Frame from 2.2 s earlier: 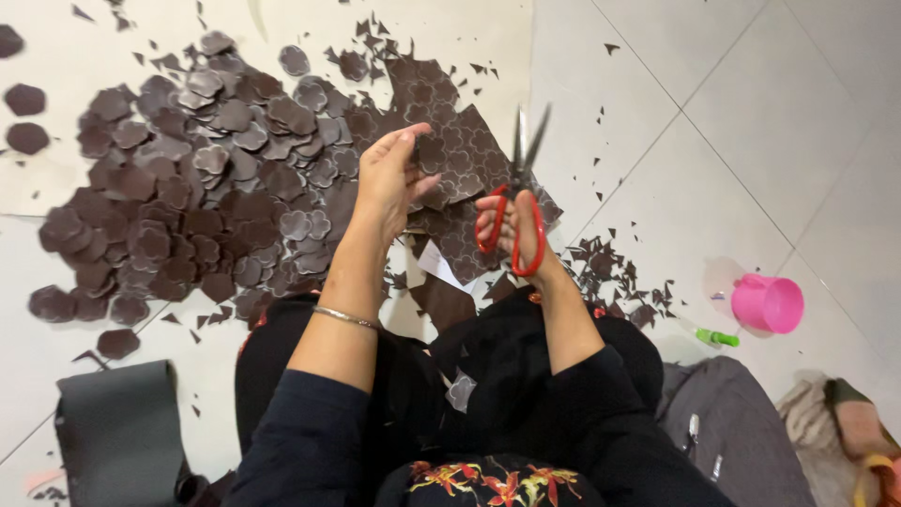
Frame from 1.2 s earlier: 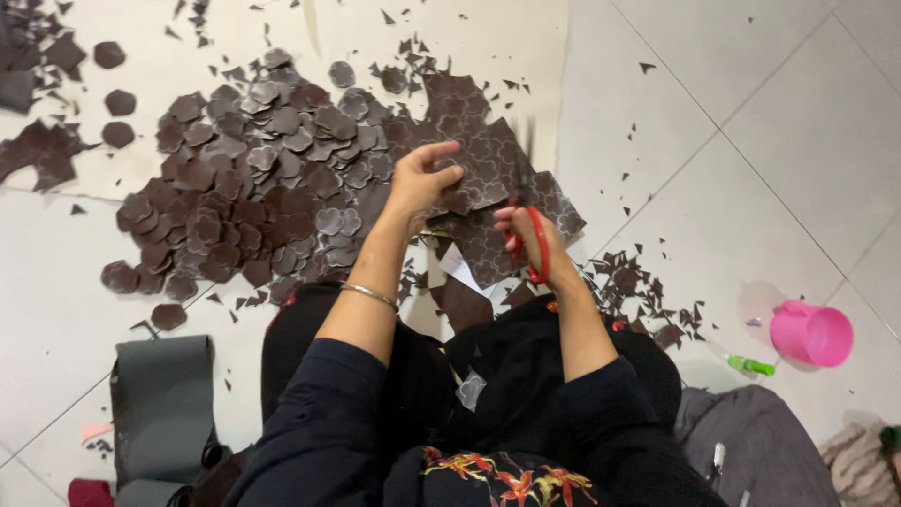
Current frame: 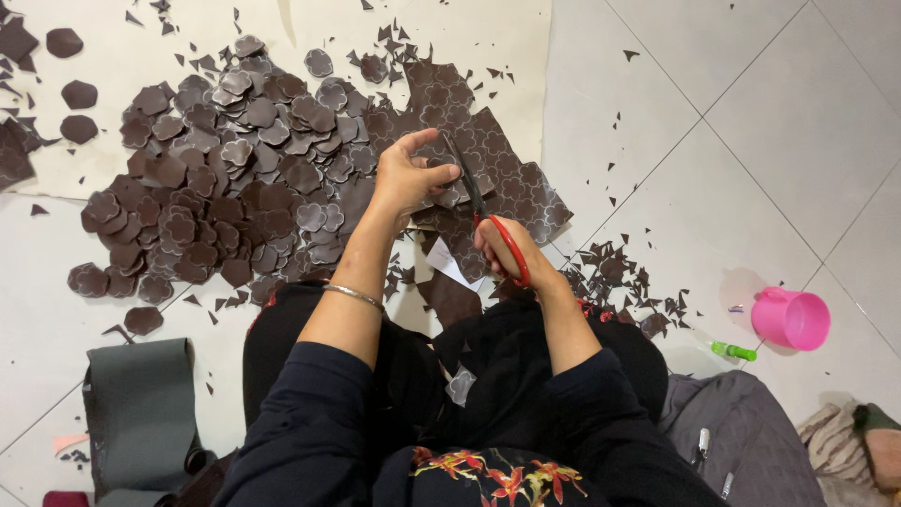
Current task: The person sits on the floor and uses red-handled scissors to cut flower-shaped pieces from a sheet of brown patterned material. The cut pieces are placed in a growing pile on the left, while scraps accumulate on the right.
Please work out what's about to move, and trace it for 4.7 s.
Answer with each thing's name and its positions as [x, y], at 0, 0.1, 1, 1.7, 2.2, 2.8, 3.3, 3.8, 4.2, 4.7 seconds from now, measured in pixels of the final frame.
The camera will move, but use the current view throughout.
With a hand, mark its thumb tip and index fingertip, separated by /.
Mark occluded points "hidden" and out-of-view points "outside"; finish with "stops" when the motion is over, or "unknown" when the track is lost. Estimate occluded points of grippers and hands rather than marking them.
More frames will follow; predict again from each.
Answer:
red-handled scissors: [481, 213] [482, 212] [491, 210] [489, 226] [491, 229] [488, 230] [488, 232] [538, 225] [684, 321] [696, 325]
pile of brown flower cutouts: [229, 177] [229, 177] [229, 177] [227, 185] [200, 174] [192, 170] [180, 169] [173, 179] stops
left hand: [458, 172]/[438, 129] [459, 172]/[440, 130] [304, 121]/[232, 115] [310, 272]/[309, 222] [284, 228]/[282, 199] [321, 220]/[312, 192] [284, 217]/[281, 196] [291, 250]/[288, 212] [444, 260]/[444, 223] [438, 314]/[454, 265]
right hand: [481, 214]/[480, 246] [485, 212]/[482, 247] [478, 215]/[483, 241] [472, 233]/[487, 251] [475, 237]/[489, 256] [472, 238]/[484, 255] [470, 239]/[485, 258] [525, 221]/[516, 247] [692, 305]/[652, 320] [694, 305]/[661, 320]

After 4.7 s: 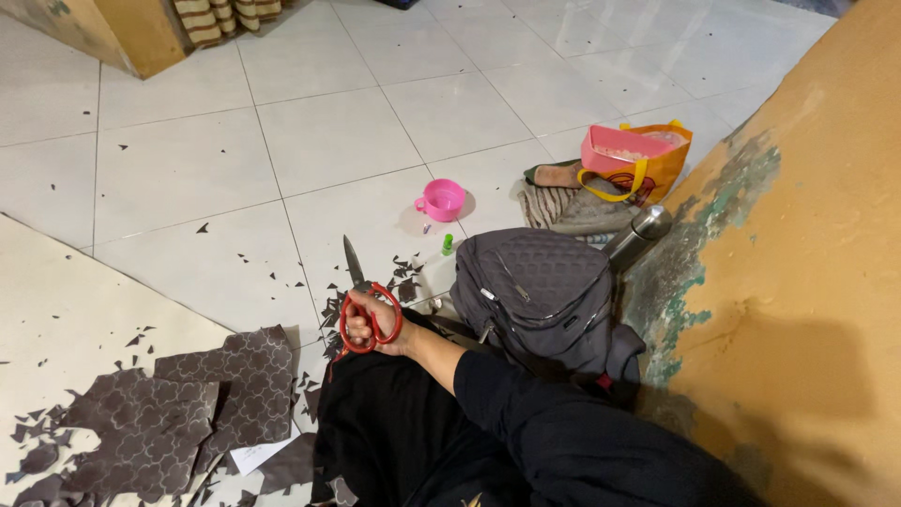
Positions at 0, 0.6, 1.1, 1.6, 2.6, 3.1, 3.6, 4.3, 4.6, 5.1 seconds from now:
red-handled scissors: [362, 290] [364, 303] [365, 295] [362, 293] [351, 297] [272, 345] [266, 357] [261, 363] [261, 356] [232, 311]
jagged brown patterned sheet: [145, 430] [145, 430] [145, 430] [145, 430] [145, 430] [145, 430] [145, 430] [156, 422] [153, 424] [105, 437]
large brown flower-patterned sheet: [246, 383] [246, 383] [246, 383] [246, 383] [246, 383] [246, 383] [246, 383] [235, 372] [230, 355] [213, 360]
left hand: [268, 488]/[240, 454] [443, 458]/[449, 443] [449, 454]/[442, 445] [422, 473]/[409, 476] outside outside/[108, 486] [176, 450]/[105, 494] [182, 437]/[166, 406] [190, 441]/[179, 400] [195, 416]/[184, 402]
right hand: [348, 286]/[348, 312] [339, 295]/[356, 308] [340, 282]/[348, 304] [338, 282]/[349, 305] [328, 306]/[339, 316] [258, 372]/[272, 369] [250, 380]/[267, 377] [227, 373]/[249, 394] [223, 381]/[250, 368] [224, 342]/[224, 321]

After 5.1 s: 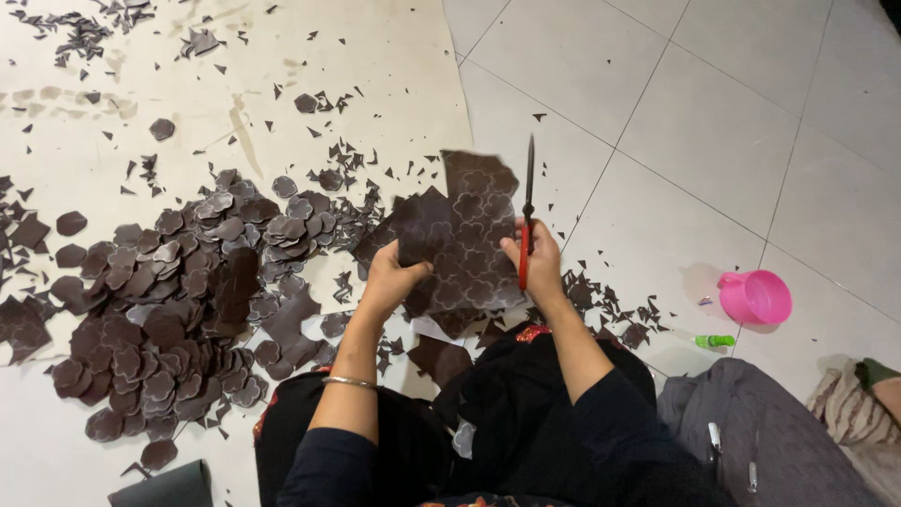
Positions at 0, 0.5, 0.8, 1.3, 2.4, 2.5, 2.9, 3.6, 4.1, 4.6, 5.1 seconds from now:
red-handled scissors: [528, 218] [513, 238] [509, 256] [519, 238] [550, 238] [552, 235] [558, 238] [551, 238] [542, 238] [535, 243] [573, 235]
jagged brown patterned sheet: [411, 242] [437, 275] stops
large brown flower-patterned sheet: [476, 237] [465, 231] [481, 297] [459, 259] [454, 224] [456, 221] [468, 203] [448, 222] [439, 217] [444, 212] [480, 201]
left hand: [432, 264]/[434, 245] [426, 254]/[424, 234] [443, 315]/[450, 239] [438, 258]/[440, 253] [382, 221]/[389, 211] [371, 218]/[392, 209] [431, 241]/[421, 221] [433, 245]/[442, 245] [437, 249]/[429, 273] [445, 249]/[448, 258] [403, 235]/[401, 216]
right hand: [499, 235]/[513, 219] [503, 242]/[515, 231] [499, 251]/[505, 236] [502, 241]/[498, 241] [515, 252]/[517, 234] [516, 249]/[519, 230] [521, 246]/[522, 221] [511, 255]/[504, 236] [502, 256]/[502, 234] [495, 260]/[502, 255] [531, 239]/[543, 236]

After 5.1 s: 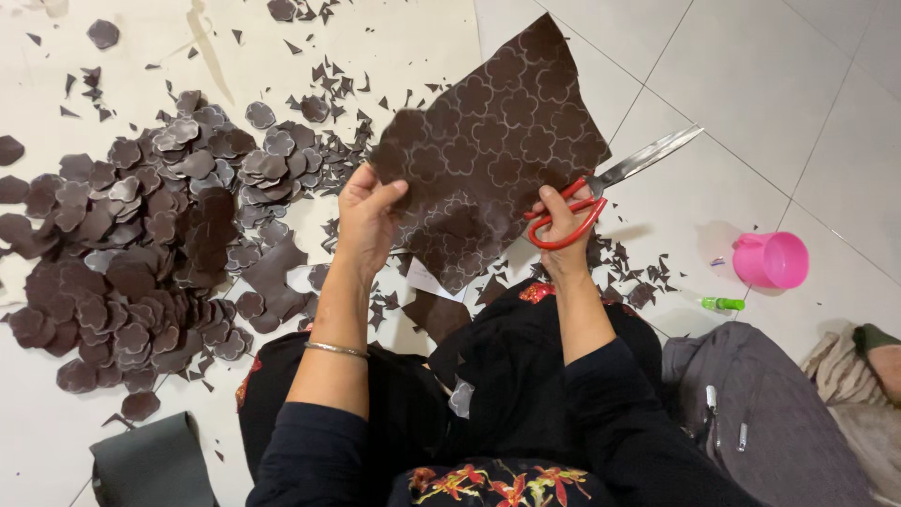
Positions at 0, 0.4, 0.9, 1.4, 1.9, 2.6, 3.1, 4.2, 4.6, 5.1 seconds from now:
red-handled scissors: [593, 187] [595, 187] [589, 187] [517, 200] [554, 195] [530, 210] [467, 241] [462, 248] stops
large brown flower-patterned sheet: [490, 144] [488, 144] [481, 154] [421, 164] [454, 170] [451, 176] [389, 154] [405, 159] stops
left hand: [400, 181]/[398, 158] [421, 199]/[413, 169] [412, 197]/[408, 181] [426, 192]/[412, 165] [423, 219]/[432, 196] [452, 213]/[456, 197] [397, 174]/[393, 155] [421, 182]/[415, 165] stops
right hand: [545, 190]/[557, 187] [549, 190]/[559, 188] [543, 187]/[554, 184] [486, 215]/[477, 211] [508, 205]/[517, 195] [481, 230]/[495, 216] [447, 262]/[457, 249] [446, 268]/[458, 271] [451, 266]/[460, 271] [456, 264]/[471, 275]

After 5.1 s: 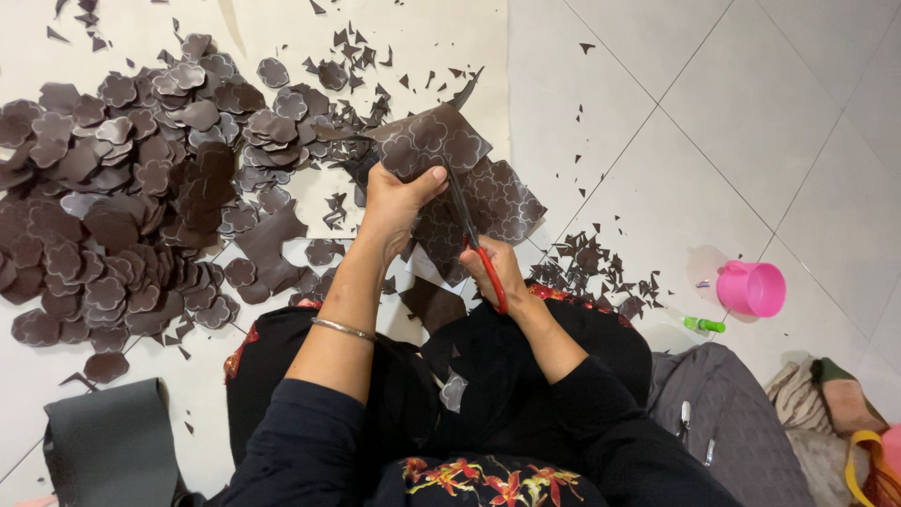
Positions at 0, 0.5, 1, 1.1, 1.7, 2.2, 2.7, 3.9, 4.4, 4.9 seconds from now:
red-handled scissors: [474, 241] [476, 240] [477, 240] [477, 240] [477, 240] [499, 250] [537, 206] [480, 239] stops
large brown flower-patterned sheet: [431, 142] [433, 142] [435, 145] [434, 145] [434, 145] [415, 144] [456, 156] [408, 122] [436, 140] [446, 144]
left hand: [442, 170]/[438, 153] [444, 173]/[441, 153] [447, 176]/[443, 156] [446, 175]/[443, 156] [445, 176]/[443, 153] [411, 162]/[411, 145] [459, 199]/[462, 184] [408, 141]/[408, 129] [446, 165]/[444, 145] [455, 173]/[452, 148]
right hand: [464, 255]/[473, 269] [467, 252]/[472, 269] [467, 247]/[472, 265] [466, 247]/[473, 266] [463, 246]/[473, 268] [495, 270]/[492, 269] [494, 225]/[507, 227] [474, 258]/[472, 262] [481, 255]/[471, 258] [498, 249]/[482, 264]

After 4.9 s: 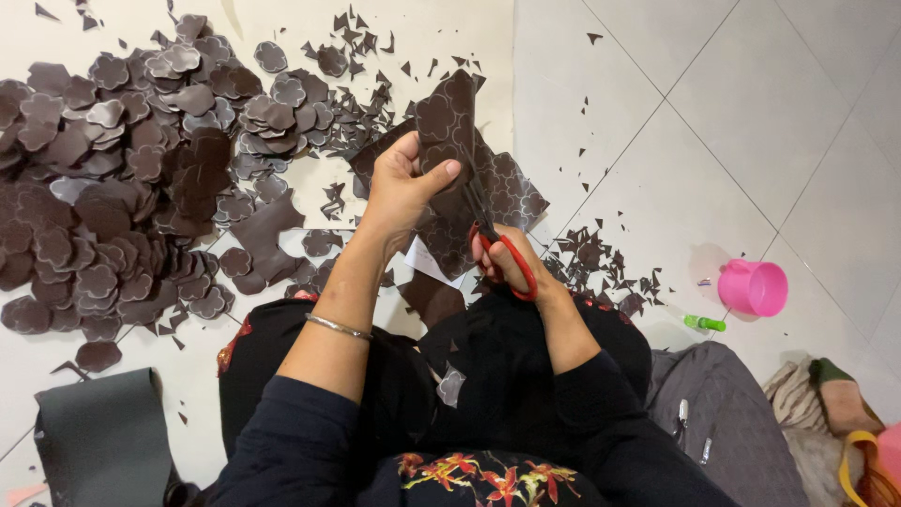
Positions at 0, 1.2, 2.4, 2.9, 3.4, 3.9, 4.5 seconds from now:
red-handled scissors: [487, 230] [492, 226] [501, 226] stops
left hand: [457, 164]/[454, 138] [459, 164]/[455, 137] [463, 170]/[461, 146] [462, 180]/[463, 153] [459, 183]/[463, 153] [458, 184]/[463, 149] [443, 165]/[443, 146]
right hand: [499, 243]/[483, 258] [509, 241]/[495, 260] [524, 241]/[509, 263] [527, 244]/[514, 262] [520, 242]/[506, 261] [520, 244]/[513, 265] [528, 239]/[487, 260]

